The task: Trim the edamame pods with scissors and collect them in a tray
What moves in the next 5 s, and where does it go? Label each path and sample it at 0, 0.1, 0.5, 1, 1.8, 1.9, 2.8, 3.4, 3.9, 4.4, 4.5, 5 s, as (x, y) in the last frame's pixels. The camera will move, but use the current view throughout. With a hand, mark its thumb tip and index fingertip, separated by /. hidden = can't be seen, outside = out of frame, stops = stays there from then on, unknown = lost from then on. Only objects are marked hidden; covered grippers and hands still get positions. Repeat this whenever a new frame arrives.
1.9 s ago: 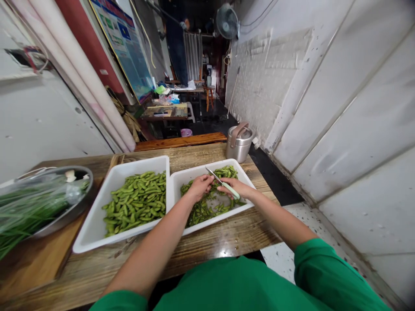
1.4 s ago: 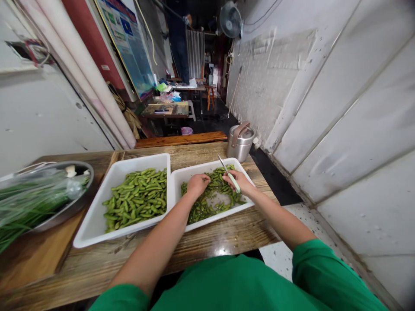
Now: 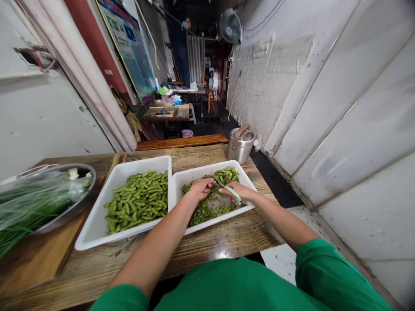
scissors with pale green handles: (226, 187) (226, 187) (226, 186) (226, 186) (231, 177) (233, 177) (228, 180) (227, 184) stops
handful of green edamame pods: (212, 183) (212, 183) (209, 181) (210, 179) (209, 183) (217, 187) (209, 180) (207, 180) (209, 180) (204, 181) (205, 181) (201, 177)
left hand: (214, 180)/(213, 180) (213, 180)/(213, 179) (213, 179)/(212, 179) (214, 179)/(211, 178) (213, 177)/(211, 181) (221, 184)/(220, 186) (214, 179)/(213, 180) (213, 176)/(212, 179) (213, 179)/(211, 180) (208, 176)/(209, 177) (209, 177)/(210, 177) (201, 173)/(200, 172)
right hand: (219, 192)/(229, 196) (219, 193)/(229, 196) (219, 190)/(228, 192) (219, 191)/(226, 193) (224, 179)/(230, 183) (225, 177)/(230, 181) (221, 183)/(227, 187) (221, 187)/(230, 191) (221, 191)/(231, 194) (220, 185)/(223, 192) (220, 185)/(223, 192) (220, 188)/(227, 194)

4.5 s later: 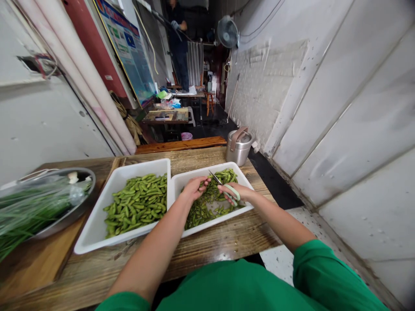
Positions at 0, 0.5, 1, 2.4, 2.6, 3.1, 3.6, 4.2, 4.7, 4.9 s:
scissors with pale green handles: (225, 186) (225, 188) (231, 178) (224, 187) (223, 186) (222, 187) (223, 186) (224, 188) (228, 178) (228, 178)
left hand: (208, 179)/(209, 179) (200, 176)/(199, 174) (170, 167)/(169, 166) (207, 179)/(206, 178) (208, 179)/(207, 179) (206, 181)/(204, 182) (206, 178)/(204, 175) (211, 183)/(207, 181) (221, 198)/(220, 198) (222, 200)/(223, 197)
right hand: (219, 187)/(222, 194) (219, 190)/(225, 195) (224, 179)/(228, 184) (218, 190)/(225, 192) (217, 192)/(225, 194) (217, 193)/(226, 195) (217, 190)/(224, 192) (218, 193)/(227, 195) (223, 182)/(225, 182) (223, 182)/(224, 182)

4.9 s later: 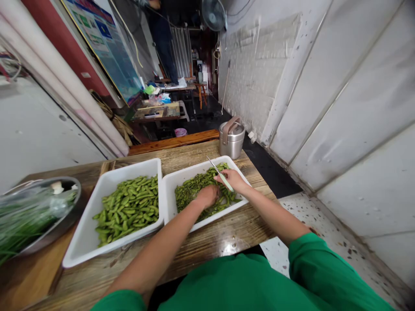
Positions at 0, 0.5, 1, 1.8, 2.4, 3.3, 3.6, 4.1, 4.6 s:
scissors with pale green handles: (220, 175) (217, 180) (217, 184) (215, 182) (216, 181) (222, 171) stops
handful of green edamame pods: (200, 180) (202, 181) (200, 179) (195, 175) (199, 175) (209, 184) (213, 188) (212, 186) (210, 179)
left hand: (217, 197)/(218, 194) (207, 178)/(206, 178) (204, 178)/(203, 178) (195, 173)/(192, 173) (198, 175)/(194, 175) (220, 198)/(218, 200) (216, 190)/(212, 190) (216, 187)/(215, 191) (209, 183)/(212, 176)
right hand: (215, 179)/(217, 179) (212, 188)/(217, 188) (211, 190)/(218, 191) (208, 186)/(216, 189) (208, 186)/(216, 189) (215, 173)/(218, 177) stops

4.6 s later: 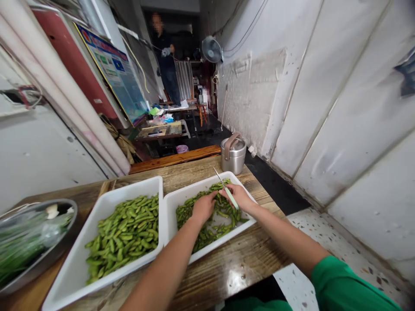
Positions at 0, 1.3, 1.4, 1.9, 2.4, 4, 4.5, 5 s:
scissors with pale green handles: (226, 188) (228, 187) (226, 188) (215, 191) (214, 193) stops
handful of green edamame pods: (215, 196) (212, 195) (212, 195) (200, 193) (199, 191) (194, 195) (199, 192) (198, 193)
right hand: (220, 192)/(222, 193) (223, 189)/(226, 187) (221, 194)/(225, 191) (210, 198)/(213, 196) (210, 200)/(213, 199) (208, 199)/(210, 198) (209, 200)/(211, 197) (210, 202)/(212, 199)

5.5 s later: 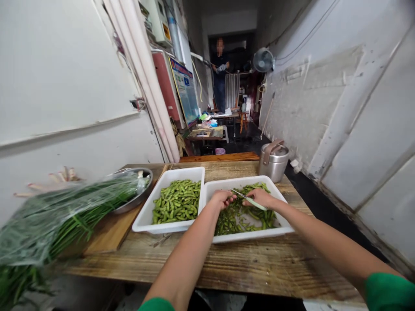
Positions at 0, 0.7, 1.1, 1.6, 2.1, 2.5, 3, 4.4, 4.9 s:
scissors with pale green handles: (248, 200) (252, 180) (251, 181) (246, 185) (244, 186) (245, 186) (245, 190) (247, 193) (248, 193)
left hand: (234, 194)/(234, 193) (213, 176)/(210, 178) (242, 195)/(240, 195) (233, 190)/(233, 189) (234, 184)/(232, 185) (231, 181)/(229, 181) (234, 181)/(232, 181) (231, 185)/(231, 183) (232, 186)/(231, 184)
right hand: (244, 204)/(247, 202) (252, 185)/(254, 182) (251, 185)/(252, 182) (248, 188)/(249, 186) (247, 192)/(246, 190) (246, 190)/(246, 187) (242, 195)/(243, 190) (242, 197)/(246, 201) (242, 197)/(247, 202)

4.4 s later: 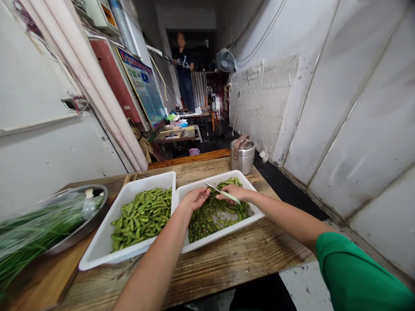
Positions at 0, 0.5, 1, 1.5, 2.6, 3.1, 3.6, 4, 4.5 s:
scissors with pale green handles: (222, 193) (222, 193) (226, 188) (227, 182) (224, 189) (223, 189) (227, 181) stops
handful of green edamame pods: (206, 191) (207, 191) (211, 190) (216, 190) (205, 189) (204, 188) (202, 192) (222, 185) (216, 189)
left hand: (206, 188)/(206, 186) (207, 189)/(205, 187) (229, 210)/(235, 208) (221, 189)/(218, 194) (206, 186)/(205, 186) (205, 186)/(203, 185) (207, 189)/(206, 187) (223, 189)/(223, 188) (220, 189)/(217, 190)
right hand: (216, 198)/(222, 201) (217, 198)/(223, 201) (224, 192)/(225, 190) (221, 187)/(228, 190) (219, 195)/(227, 197) (218, 195)/(226, 197) (222, 186)/(227, 188) (226, 180)/(227, 179) (224, 183)/(226, 182)

